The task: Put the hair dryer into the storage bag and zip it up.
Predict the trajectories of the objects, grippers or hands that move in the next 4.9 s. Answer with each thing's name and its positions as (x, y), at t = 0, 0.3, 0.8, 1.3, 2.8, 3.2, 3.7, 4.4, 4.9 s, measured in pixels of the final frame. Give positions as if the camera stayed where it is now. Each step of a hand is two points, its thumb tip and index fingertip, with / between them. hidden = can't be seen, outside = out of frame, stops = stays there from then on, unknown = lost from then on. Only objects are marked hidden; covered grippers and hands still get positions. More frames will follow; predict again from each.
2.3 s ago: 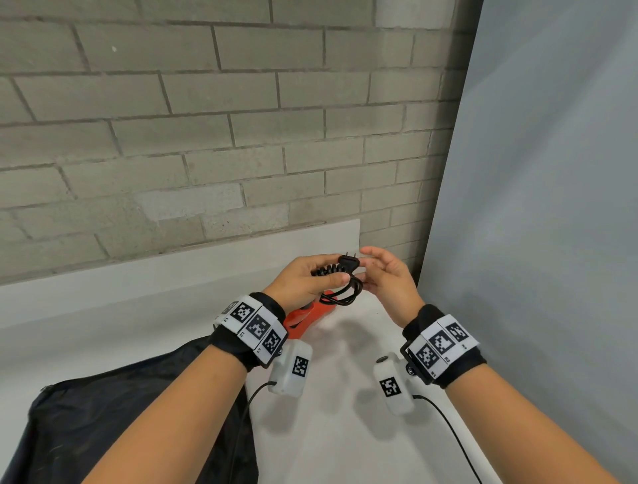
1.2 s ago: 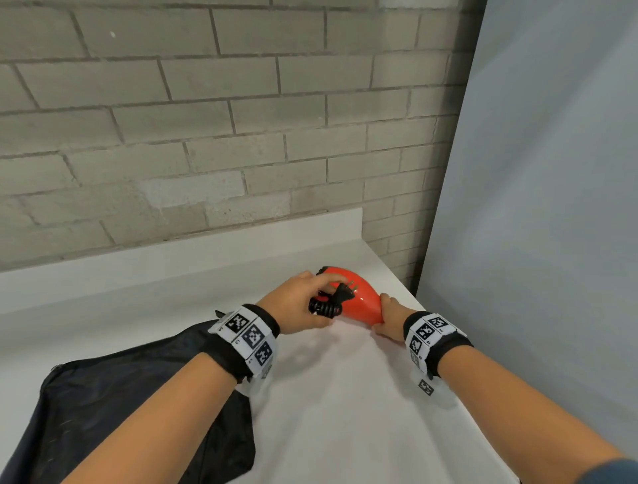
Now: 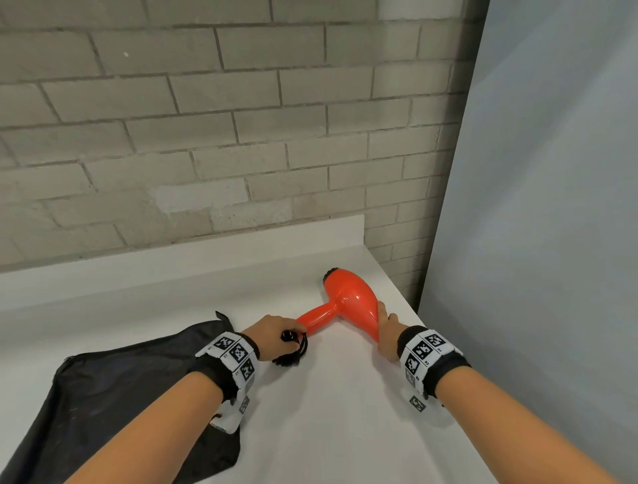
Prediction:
black zippered storage bag: (125, 399) (125, 399) (147, 406) (141, 395) (256, 330) (252, 330) (250, 339) (265, 357) (238, 335)
left hand: (297, 343)/(306, 330) (282, 348)/(293, 331) (192, 338)/(196, 315) (193, 311)/(194, 311) (249, 306)/(249, 286) (209, 323)/(238, 317) (240, 365)/(218, 317) (236, 384)/(254, 335) (218, 366)/(217, 300)
right hand: (385, 343)/(382, 300) (367, 326)/(372, 307) (216, 342)/(216, 324) (218, 333)/(212, 330) (326, 315)/(328, 293) (345, 297)/(324, 290) (320, 329)/(305, 294) (334, 337)/(323, 297) (310, 301)/(320, 274)

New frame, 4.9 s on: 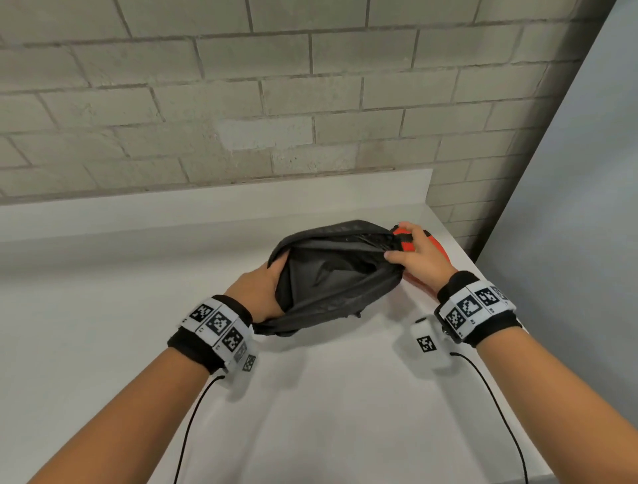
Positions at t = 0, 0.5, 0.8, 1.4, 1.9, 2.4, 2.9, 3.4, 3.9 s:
red hair dryer with black cord: (433, 245) (422, 256) (424, 251) (489, 185) (448, 201) (400, 211) (382, 215) (383, 215) (392, 210)
black zippered storage bag: (334, 277) (297, 274) (298, 273) (328, 288) (345, 299) (333, 274) (334, 274) (341, 269) (370, 263)
left hand: (291, 306)/(291, 243) (277, 298)/(266, 261) (276, 304)/(270, 264) (293, 316)/(303, 268) (303, 314)/(321, 262) (299, 243)/(304, 223) (300, 235)/(298, 200) (315, 190)/(315, 186) (378, 184)/(381, 180)
right hand: (385, 253)/(395, 227) (370, 271)/(382, 255) (370, 266)/(381, 257) (421, 182)/(441, 173) (384, 253)/(393, 229) (383, 276)/(373, 263) (375, 274)/(371, 275) (383, 276)/(374, 276) (372, 281)/(352, 266)

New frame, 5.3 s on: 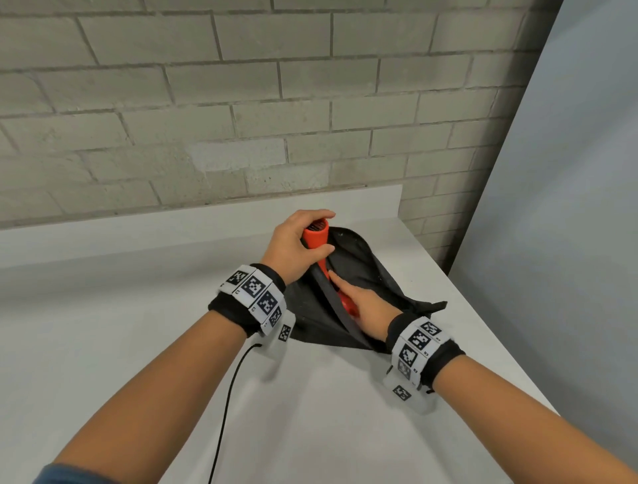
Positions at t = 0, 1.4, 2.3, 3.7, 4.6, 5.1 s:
red hair dryer with black cord: (322, 257) (293, 230) (289, 232) hidden hidden hidden
black zippered storage bag: (344, 294) (322, 289) (319, 289) (306, 287) (297, 295) (293, 297)
left hand: (333, 247)/(335, 212) (265, 237)/(268, 229) (294, 237)/(298, 222) (265, 225)/(267, 216) (264, 227)/(261, 211) (265, 230)/(271, 226)
right hand: (336, 304)/(325, 277) (283, 235)/(285, 217) (388, 303)/(389, 290) (288, 226)/(282, 223) (268, 222)/(265, 230) (272, 217)/(272, 217)

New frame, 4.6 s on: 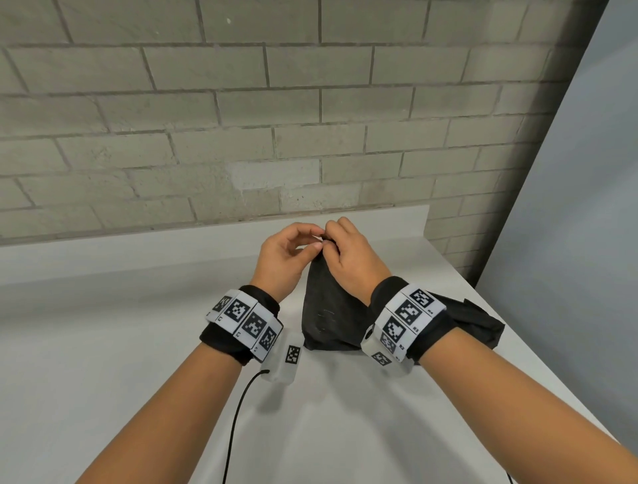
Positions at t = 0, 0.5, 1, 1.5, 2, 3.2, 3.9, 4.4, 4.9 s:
black zippered storage bag: (354, 312) (350, 315) (366, 300) (381, 300) (381, 297) (314, 251) (314, 261) (316, 275) (317, 276)
left hand: (320, 245)/(322, 229) (320, 247)/(327, 243) (274, 237)/(282, 228) (322, 280)/(315, 262) (282, 270)/(311, 273) (251, 245)/(251, 222) (262, 240)/(264, 228) (266, 247)/(266, 242) (261, 258)/(259, 253)
right hand: (324, 240)/(321, 247) (329, 235)/(331, 235) (452, 239)/(450, 245) (461, 238)/(471, 245) (479, 255)/(458, 268) (366, 216)/(354, 200) (357, 246)/(356, 228) (367, 255)/(358, 244) (371, 255)/(363, 247)

